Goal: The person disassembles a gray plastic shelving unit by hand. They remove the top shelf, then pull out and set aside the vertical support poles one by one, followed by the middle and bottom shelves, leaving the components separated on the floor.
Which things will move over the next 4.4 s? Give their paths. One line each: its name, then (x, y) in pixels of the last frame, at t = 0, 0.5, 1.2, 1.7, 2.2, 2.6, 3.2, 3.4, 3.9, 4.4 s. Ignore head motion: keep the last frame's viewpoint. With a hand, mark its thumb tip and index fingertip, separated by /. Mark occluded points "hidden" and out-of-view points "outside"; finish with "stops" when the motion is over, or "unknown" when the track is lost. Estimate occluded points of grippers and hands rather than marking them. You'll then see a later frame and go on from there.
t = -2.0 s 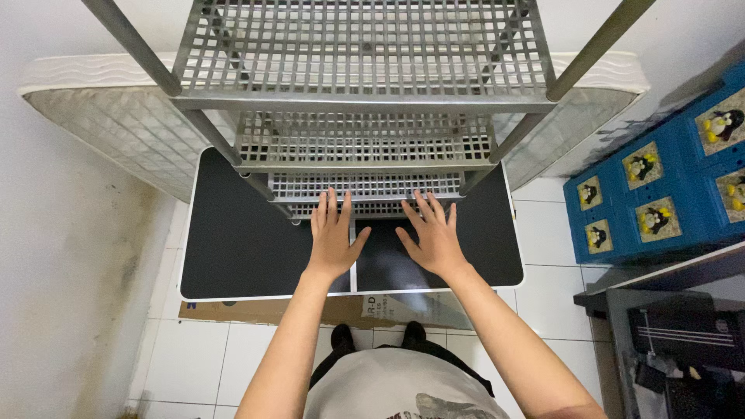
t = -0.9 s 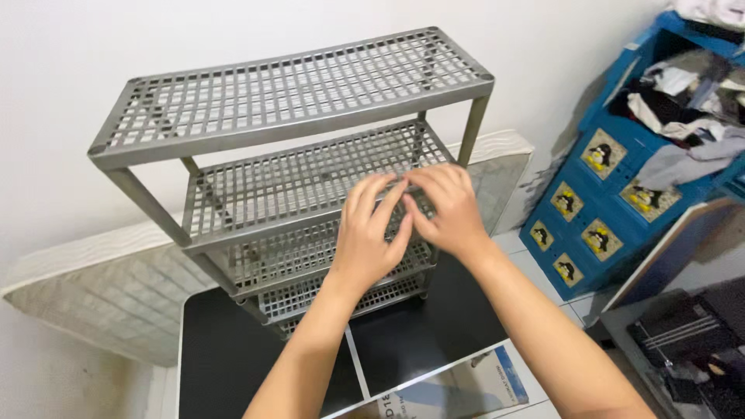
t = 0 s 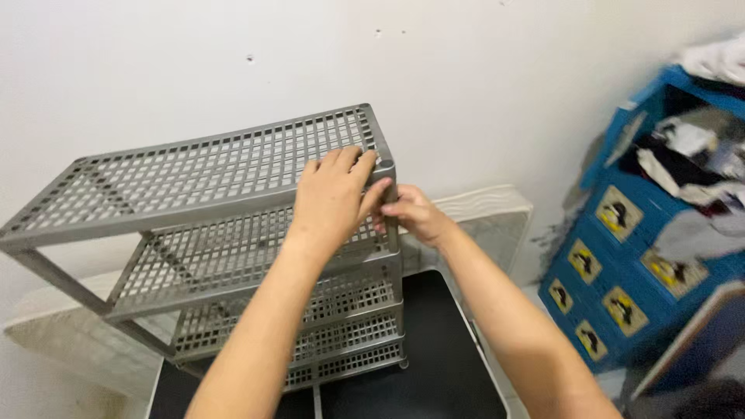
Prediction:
gray plastic lattice shelf panel: (204, 175) (236, 162) (231, 160) (233, 158) (241, 147) (227, 152) (218, 185) (225, 178) (228, 179) (219, 169)
gray plastic shelving rack: (305, 297) (305, 297) (305, 297) (305, 297) (305, 297) (283, 300) (287, 320) (298, 317) (296, 317) (303, 302)
gray plastic support pole: (391, 215) (391, 204) (390, 194) (394, 202) (391, 193) (386, 221) stops
left hand: (384, 184)/(370, 155) (378, 182)/(362, 151) (375, 179)/(354, 151) (371, 172)/(351, 146) (368, 173)/(350, 146) (343, 171)/(318, 157) (372, 164)/(347, 132) (368, 159)/(348, 153) (366, 158)/(346, 153) (357, 124)/(339, 122)
right hand: (385, 207)/(373, 204) (368, 203)/(375, 221) (363, 198)/(374, 213) (364, 218)/(388, 228) (360, 212)/(374, 224) (380, 206)/(362, 217) (368, 183)/(354, 179) (368, 182)/(359, 177) (350, 182)/(360, 192) (350, 181)/(365, 186)

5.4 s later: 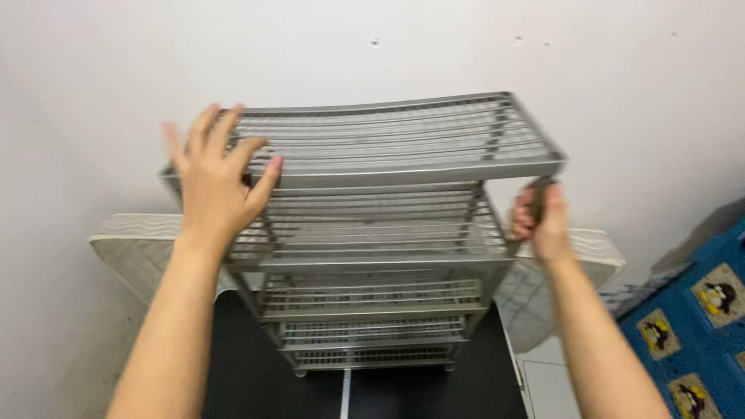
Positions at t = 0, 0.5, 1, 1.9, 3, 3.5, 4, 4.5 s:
gray plastic lattice shelf panel: (367, 140) (387, 132) (386, 153) (386, 157) (423, 133) (418, 151) (406, 121) (415, 119)
gray plastic shelving rack: (370, 279) (366, 277) (362, 286) (373, 285) (386, 290) (394, 297) (400, 302) (407, 292)
gray plastic support pole: (300, 167) (300, 167) (157, 250) (157, 251) outside stops
gray plastic support pole: hidden hidden hidden hidden (262, 161) (258, 178) (247, 181) (259, 178)
gray plastic support pole: (532, 212) (418, 232) stops
left hand: (280, 159)/(261, 149) (203, 203)/(214, 183) (208, 189)/(250, 173) (192, 203)/(243, 175) (277, 137)/(304, 147) (284, 152)/(291, 178) (281, 152)/(276, 185) (272, 156)/(289, 174)
right hand: (562, 180)/(526, 203) (285, 256)/(286, 228) (244, 226)/(249, 251) (253, 232)/(261, 262) (319, 142)/(325, 149) (338, 175)/(316, 178) (369, 161)/(359, 142) (361, 165)/(353, 142)

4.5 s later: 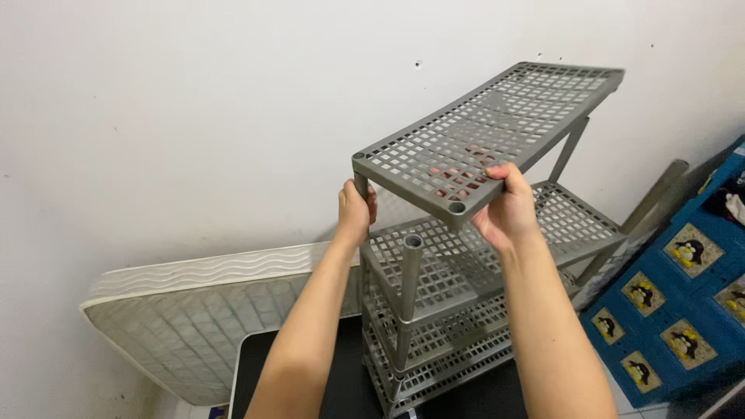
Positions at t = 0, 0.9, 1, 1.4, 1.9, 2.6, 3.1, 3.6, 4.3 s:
gray plastic lattice shelf panel: (489, 134) (491, 104) (497, 115) (520, 173) (497, 246) (422, 386) outside outside outside
gray plastic shelving rack: (466, 297) (466, 308) (467, 310) (451, 315) (477, 288) stops
gray plastic support pole: (362, 200) (359, 205) (359, 205) (348, 185) (336, 202) stops
left hand: (348, 180)/(368, 196) (361, 175)/(358, 205) (353, 177)/(360, 202) (331, 157)/(348, 179) (302, 224)/(304, 218) outside outside outside (345, 388)/(331, 360)
right hand: (492, 173)/(463, 155) (526, 144)/(489, 126) (537, 150)/(499, 132) (582, 255)/(529, 213) (551, 331)/(525, 301) outside/(486, 413) outside outside (372, 368)/(371, 361)

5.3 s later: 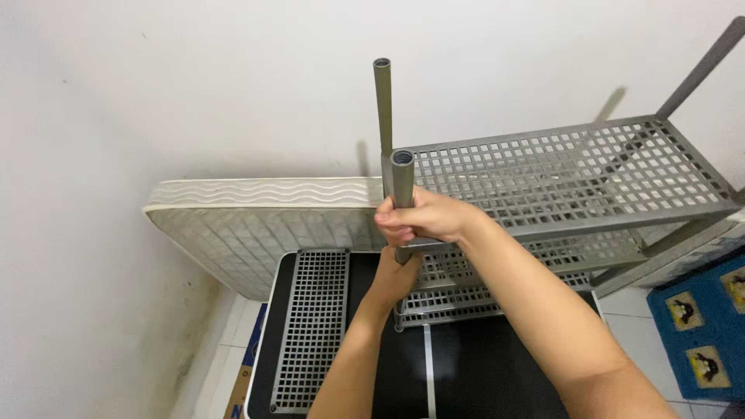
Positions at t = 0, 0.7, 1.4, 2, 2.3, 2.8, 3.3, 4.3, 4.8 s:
gray plastic support pole: (403, 196) (392, 187) (397, 188) (385, 192) (380, 188) (365, 182) (373, 358) hidden hidden
gray plastic support pole: (384, 107) (384, 107) (384, 107) (384, 107) (384, 107) (384, 107) (384, 107) (384, 107) (422, 151)
left hand: (422, 251)/(423, 258) (414, 248)/(414, 259) (415, 241)/(417, 251) (412, 249)/(412, 260) (410, 261)/(412, 269) (426, 284)/(402, 251) (348, 378)/(343, 375) (377, 298)/(380, 287) (408, 195)/(432, 205)
right hand: (376, 220)/(405, 230) (356, 199)/(396, 219) (373, 170)/(386, 204) (358, 175)/(373, 209) (352, 189)/(379, 214) (379, 186)/(354, 172) (371, 361)/(373, 352) (376, 341)/(366, 324) (393, 183)/(423, 117)

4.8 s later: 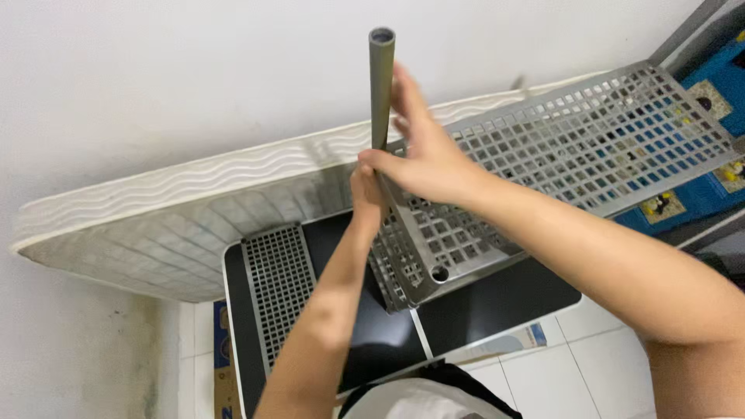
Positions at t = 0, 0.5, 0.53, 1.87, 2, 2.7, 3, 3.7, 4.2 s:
gray plastic support pole: hidden hidden hidden hidden hidden hidden hidden (315, 330) (317, 302)
gray plastic support pole: (381, 99) (367, 92) (367, 90) (376, 68) (377, 64) (411, 21) (362, 148) (339, 320) (324, 296)
left hand: (364, 155)/(389, 161) (352, 156)/(373, 183) (352, 156)/(374, 183) (359, 136)/(380, 161) (360, 136)/(378, 163) (357, 135)/(382, 158) (355, 148)/(365, 136) (337, 367)/(334, 364) (321, 365)/(315, 360)
right hand: (360, 150)/(386, 51) (331, 98)/(369, 110) (330, 97)/(369, 111) (349, 84)/(371, 92) (350, 81)/(371, 94) outside/(404, 25) (350, 146)/(329, 117) (344, 334)/(340, 316) (349, 346)/(343, 325)

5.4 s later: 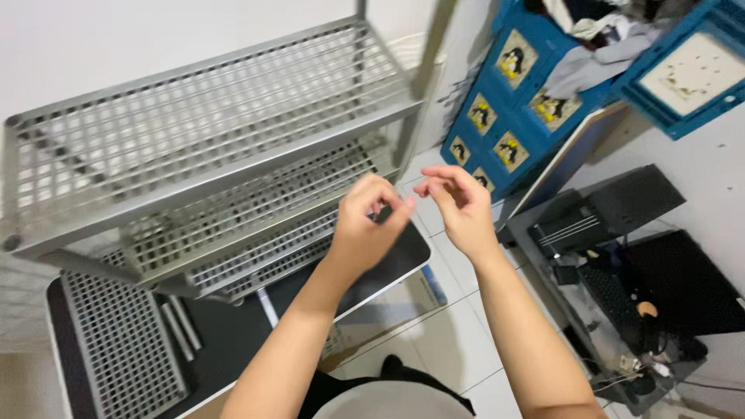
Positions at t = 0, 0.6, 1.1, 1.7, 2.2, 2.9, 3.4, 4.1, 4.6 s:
gray plastic support pole: (433, 47) (432, 47) (417, 51) (411, 47) (408, 50) outside (329, 72) (337, 84) (337, 84)
gray plastic support pole: (362, 9) (362, 9) (362, 9) (362, 9) (362, 9) (362, 9) (362, 9) outside outside
left hand: (412, 203)/(392, 209) (427, 122)/(419, 112) (409, 125)/(408, 124) (416, 104)/(402, 93) (412, 109)/(405, 98) (421, 106)/(414, 117) (437, 84)/(424, 107) (400, 47)/(345, 19) (396, 51)/(347, 32)
right hand: (431, 186)/(426, 174) (420, 60)/(424, 15) (395, 51)/(425, 62) (394, 40)/(422, 62) (394, 47)/(426, 64) outside (359, 73)/(329, 49) outside outside

